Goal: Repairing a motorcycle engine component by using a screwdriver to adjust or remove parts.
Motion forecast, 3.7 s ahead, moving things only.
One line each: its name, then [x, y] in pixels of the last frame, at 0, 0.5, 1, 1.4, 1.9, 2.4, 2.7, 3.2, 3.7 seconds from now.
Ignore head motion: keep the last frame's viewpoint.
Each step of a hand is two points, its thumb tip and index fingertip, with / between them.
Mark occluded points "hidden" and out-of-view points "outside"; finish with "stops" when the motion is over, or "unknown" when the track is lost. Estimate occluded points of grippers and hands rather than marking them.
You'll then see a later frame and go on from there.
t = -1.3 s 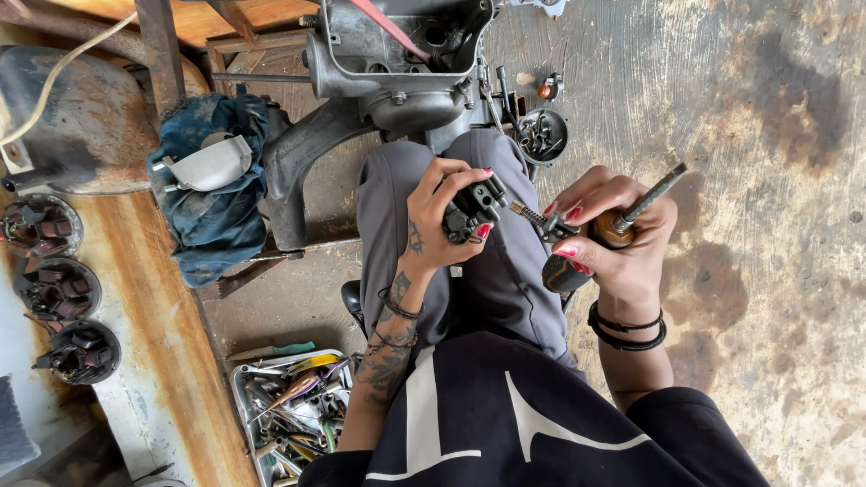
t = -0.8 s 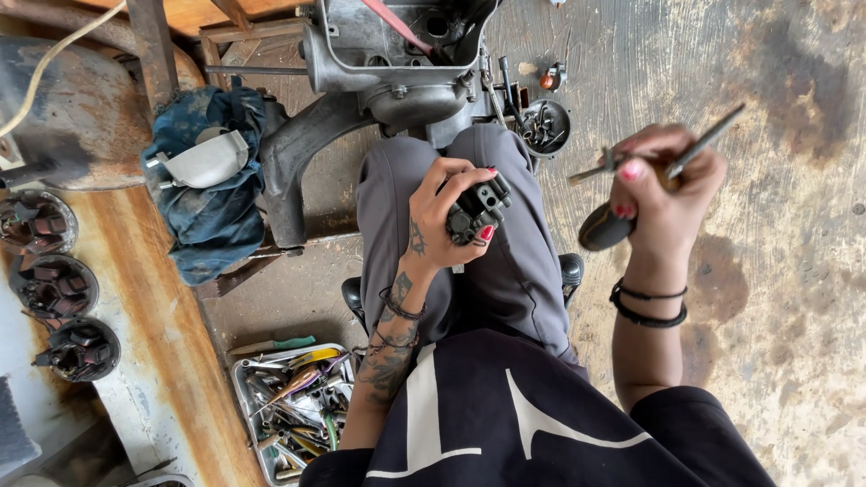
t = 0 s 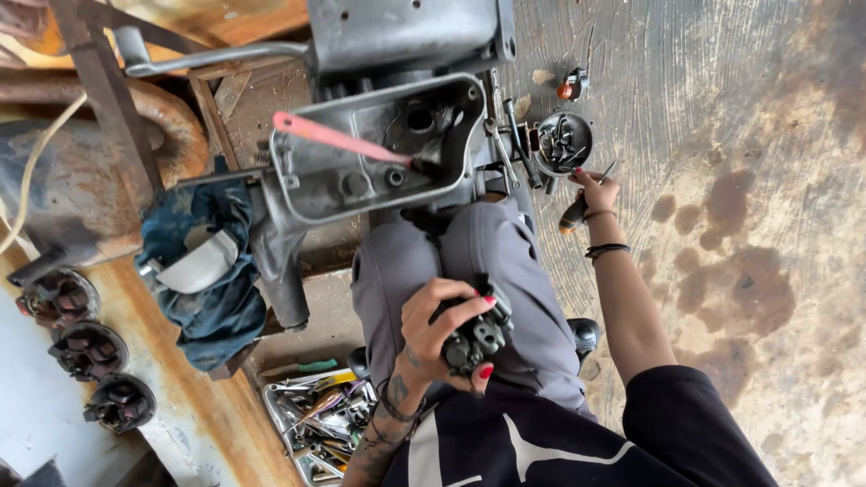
dark metal carburetor body: [478, 333] [482, 307] [472, 323] [470, 335] [466, 337] [465, 333] [466, 333] [466, 334] [447, 342]
screwdriver with black and amber handle: [579, 207] [556, 190] [599, 163] [571, 153] [562, 146] [566, 137] [558, 141] [546, 119] [528, 150]
left hand: [493, 365]/[489, 298] [497, 340]/[493, 281] [496, 353]/[492, 288] [493, 361]/[487, 298] [493, 359]/[484, 301] [491, 356]/[484, 298] [491, 356]/[485, 298] [493, 355]/[485, 297] [470, 364]/[444, 296]
right hand: [577, 168]/[581, 174] [566, 160]/[568, 160] [598, 137]/[595, 133] [566, 176]/[576, 141] [557, 162]/[565, 134] [561, 156]/[578, 129] [550, 148]/[565, 132] [537, 131]/[564, 90] [529, 241]/[540, 206]

